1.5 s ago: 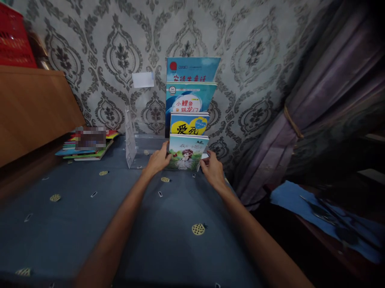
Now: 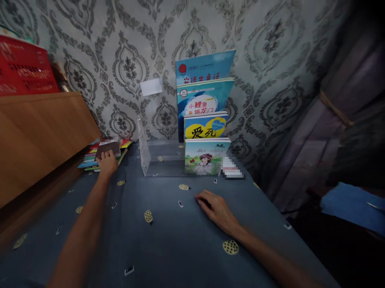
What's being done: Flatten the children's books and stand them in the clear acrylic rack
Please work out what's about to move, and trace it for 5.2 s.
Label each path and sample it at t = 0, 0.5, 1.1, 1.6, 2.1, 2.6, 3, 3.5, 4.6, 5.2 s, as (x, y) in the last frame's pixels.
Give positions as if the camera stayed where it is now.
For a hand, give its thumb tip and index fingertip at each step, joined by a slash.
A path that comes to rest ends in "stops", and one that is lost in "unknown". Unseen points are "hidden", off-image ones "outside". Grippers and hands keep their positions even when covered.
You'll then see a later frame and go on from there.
dark blue paperback with gold title and brown back cover: (108, 149) (108, 149) (109, 162) (114, 174) (116, 177) (119, 183) (121, 193) (154, 209) (208, 217) (206, 216)
left hand: (115, 159)/(112, 151) (111, 160)/(109, 155) (114, 175)/(112, 171) (124, 186)/(121, 183) (118, 164)/(113, 160) (118, 168)/(114, 165) (121, 178)/(115, 178) (142, 197)/(132, 198) (183, 214)/(175, 216) (180, 212)/(180, 202)
right hand: (199, 199)/(194, 202) (199, 199)/(194, 202) (199, 200)/(194, 203) (199, 201)/(194, 203) (199, 201)/(193, 202) (199, 202)/(193, 203) (199, 201)/(193, 204) (198, 201)/(192, 201) (196, 217)/(191, 199) (209, 205)/(205, 191)

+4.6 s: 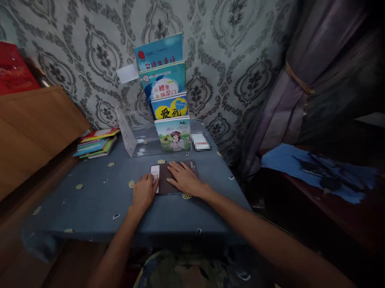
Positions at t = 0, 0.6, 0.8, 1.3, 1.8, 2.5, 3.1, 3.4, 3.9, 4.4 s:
dark blue paperback with gold title and brown back cover: (175, 178) (175, 178) (176, 179) (170, 183) (166, 181) stops
left hand: (157, 178)/(153, 181) (156, 178)/(157, 171) (157, 176)/(159, 169) (162, 167)/(169, 162) (165, 166)/(172, 162) (155, 163)/(156, 166) (155, 162)/(157, 165) (157, 163)/(158, 164) (169, 170)/(171, 164) (172, 175)/(178, 170)
right hand: (167, 179)/(166, 169) (178, 171)/(177, 162) (179, 170)/(180, 164) (177, 173)/(182, 179) (175, 166)/(170, 164) (173, 166)/(169, 161) (174, 167)/(169, 162) (174, 167)/(170, 162) (175, 166)/(170, 158) (176, 163)/(170, 158)

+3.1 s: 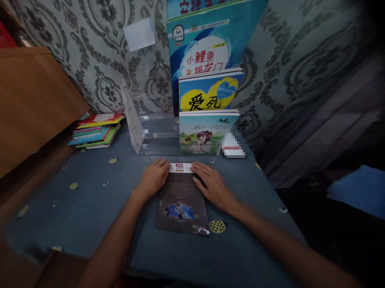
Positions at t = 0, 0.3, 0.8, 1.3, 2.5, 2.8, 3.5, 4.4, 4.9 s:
left hand: (169, 168)/(170, 170) (172, 169)/(172, 169) (188, 183)/(190, 173) (193, 193)/(201, 185) (204, 234)/(198, 204) (204, 233)/(197, 204) (182, 208)/(182, 212) (164, 195)/(162, 184) (174, 196)/(167, 181)
right hand: (194, 178)/(187, 169) (195, 178)/(188, 169) (197, 177)/(190, 165) (198, 174)/(190, 165) (197, 173)/(188, 166) (197, 174)/(187, 166) (202, 181)/(187, 170) (186, 194)/(184, 172) (187, 193)/(187, 170)

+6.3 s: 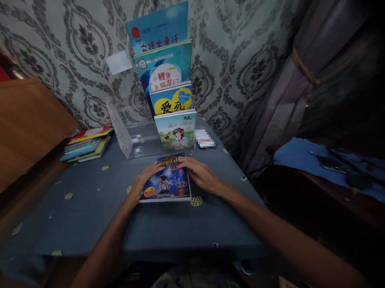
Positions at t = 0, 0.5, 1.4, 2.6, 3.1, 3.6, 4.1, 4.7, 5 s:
dark blue paperback with gold title and brown back cover: (167, 178) (170, 183) (168, 184) (155, 182) (155, 182) (155, 183) (155, 180) (156, 176) (157, 176)
right hand: (185, 170)/(176, 169) (188, 176)/(175, 175) (183, 165)/(177, 161) (189, 162)/(180, 158) (189, 162)/(181, 158) (186, 166)/(179, 162) (179, 165)/(175, 162) (175, 164)/(171, 158) (171, 172)/(169, 161)

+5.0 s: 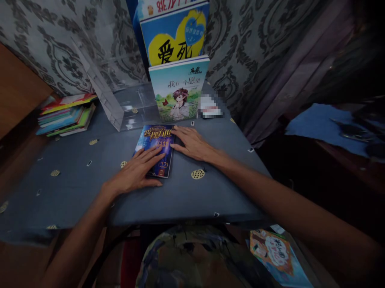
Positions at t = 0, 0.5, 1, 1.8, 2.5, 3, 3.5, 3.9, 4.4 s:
left hand: (162, 181)/(166, 154) (160, 176)/(164, 161) (159, 173)/(164, 161) (142, 157)/(142, 148) (147, 149)/(146, 141) (143, 138)/(144, 134) (146, 141)/(150, 136) stops
right hand: (170, 144)/(168, 132) (166, 158)/(164, 140) (163, 167)/(159, 144) (162, 178)/(159, 143) (162, 180)/(158, 144) (162, 156)/(161, 138) (162, 148)/(169, 128) (165, 174)/(169, 140) (166, 163)/(171, 136)

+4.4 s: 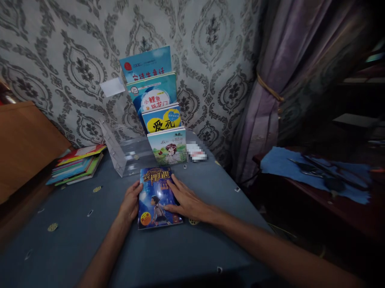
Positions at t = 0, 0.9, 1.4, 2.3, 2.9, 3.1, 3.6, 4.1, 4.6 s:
dark blue paperback with gold title and brown back cover: (158, 197) (168, 176) (171, 156) (166, 138) (168, 144) (169, 147) stops
left hand: (146, 183)/(145, 181) (155, 164)/(153, 160) (157, 147)/(155, 144) (152, 139)/(152, 133) (153, 144)/(153, 139) (154, 146)/(153, 142) (155, 148)/(154, 144) stops
right hand: (163, 208)/(166, 180) (182, 172)/(176, 159) (184, 155)/(182, 142) (182, 140)/(180, 129) (183, 146)/(180, 139) (184, 148)/(181, 142) (186, 150)/(182, 143) (183, 150)/(179, 139) (183, 149)/(181, 137)

